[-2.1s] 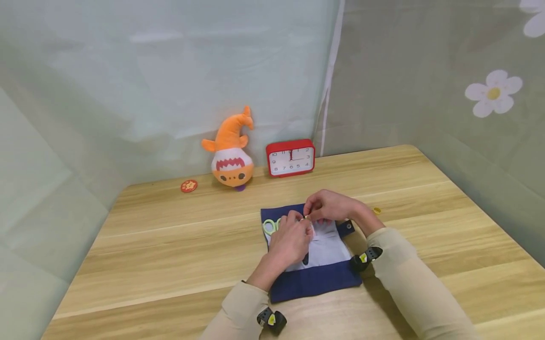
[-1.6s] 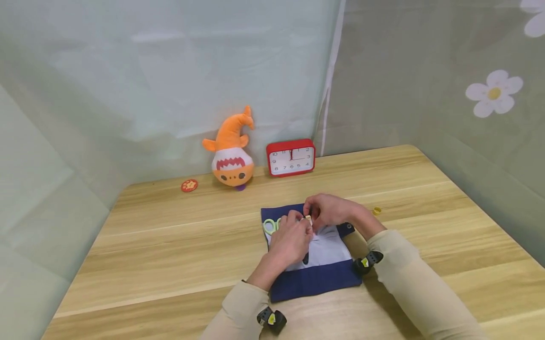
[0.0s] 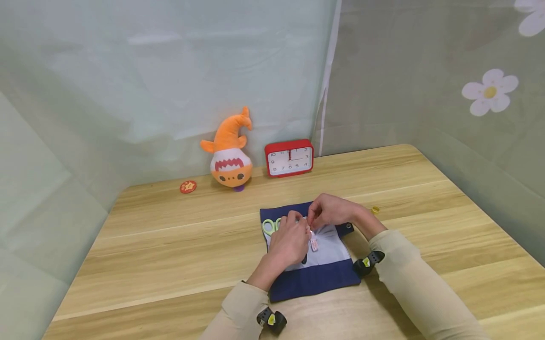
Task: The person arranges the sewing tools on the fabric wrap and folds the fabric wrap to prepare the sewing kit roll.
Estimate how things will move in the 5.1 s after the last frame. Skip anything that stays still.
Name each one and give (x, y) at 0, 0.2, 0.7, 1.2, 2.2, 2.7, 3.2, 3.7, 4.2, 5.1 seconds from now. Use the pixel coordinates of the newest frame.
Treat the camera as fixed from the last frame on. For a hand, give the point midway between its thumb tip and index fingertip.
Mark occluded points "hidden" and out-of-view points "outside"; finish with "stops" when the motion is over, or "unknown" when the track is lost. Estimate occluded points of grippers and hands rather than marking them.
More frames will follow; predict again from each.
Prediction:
gold ring thimble: (375, 210) (375, 210) (375, 210) (376, 210) (366, 199) (332, 215) (329, 224) (330, 226) stops
left hand: (299, 234) (300, 236) (302, 233) (313, 232) (318, 236) (318, 236) (317, 235) stops
right hand: (302, 229) (302, 226) (347, 192) (370, 204) (357, 202) (324, 215) (321, 226) (321, 226) (321, 225) (321, 234)

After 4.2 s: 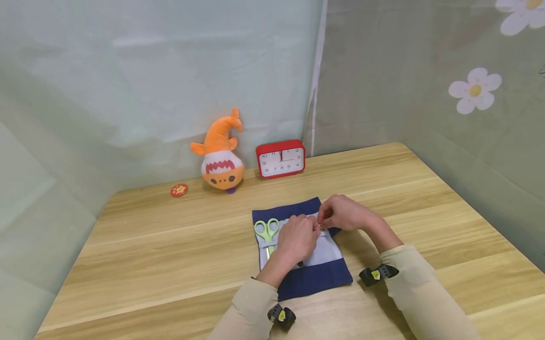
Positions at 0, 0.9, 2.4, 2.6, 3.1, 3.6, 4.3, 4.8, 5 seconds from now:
left hand: (308, 232) (306, 234) (306, 238) (306, 239) (306, 238) (305, 239) (305, 239) (285, 215) (255, 205)
right hand: (313, 226) (314, 234) (315, 237) (315, 237) (316, 237) (315, 238) (314, 239) (321, 226) (332, 242)

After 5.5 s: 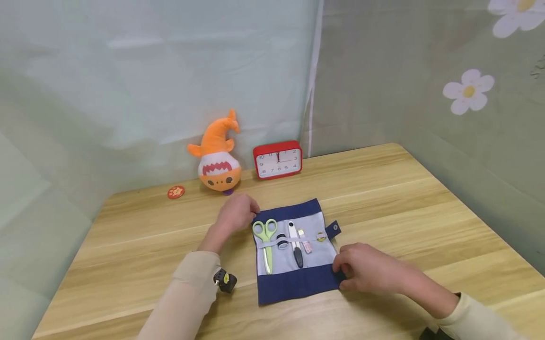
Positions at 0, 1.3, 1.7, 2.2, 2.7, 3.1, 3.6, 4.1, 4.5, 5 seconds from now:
navy fabric tool wrap: (299, 251) (295, 243) (299, 242) (298, 241) stops
small pink and white needle case: (306, 244) (293, 229) stops
gold ring thimble: (321, 237) (290, 215) (288, 214) stops
left hand: (246, 213) (237, 279) (251, 275) (254, 270) (254, 269) (253, 269) (255, 276) (253, 280) (249, 277) (247, 272)
right hand: (330, 281) (320, 219) (317, 212) (315, 209) (314, 208) (315, 209) (317, 222) (330, 260) (336, 255) (335, 246)

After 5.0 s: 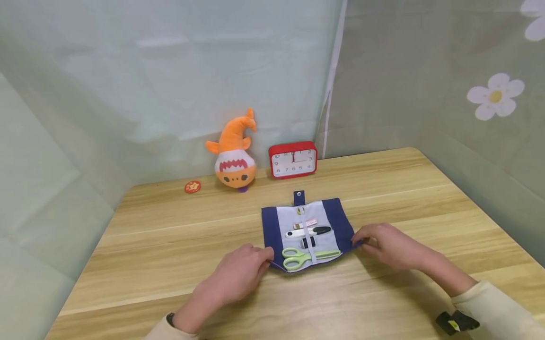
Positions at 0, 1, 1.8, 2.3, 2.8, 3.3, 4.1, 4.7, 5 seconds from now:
navy fabric tool wrap: (308, 236) (308, 226) (307, 225) (306, 224) (307, 224) (307, 223) (307, 222) (305, 216) (304, 214)
left hand: (260, 267) (255, 240) (256, 238) (256, 240) (257, 235) (258, 240) (262, 245) (258, 228) (255, 220)
right hand: (347, 247) (343, 226) (340, 223) (335, 220) (333, 223) (335, 228) (338, 229) (333, 213) (330, 205)

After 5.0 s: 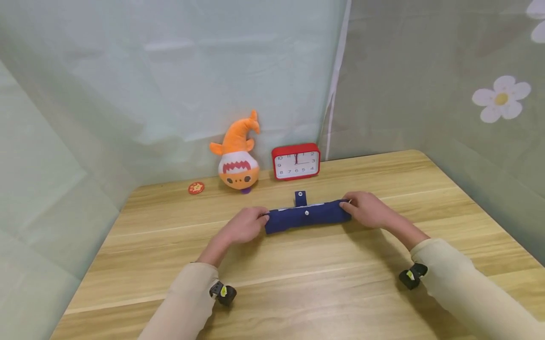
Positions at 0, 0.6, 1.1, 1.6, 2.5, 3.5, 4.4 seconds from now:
left hand: (257, 222) (258, 216) (257, 216) (279, 206) (291, 205) stops
right hand: (332, 206) (327, 201) (328, 201) (328, 201) (330, 200) (294, 192) (295, 197)

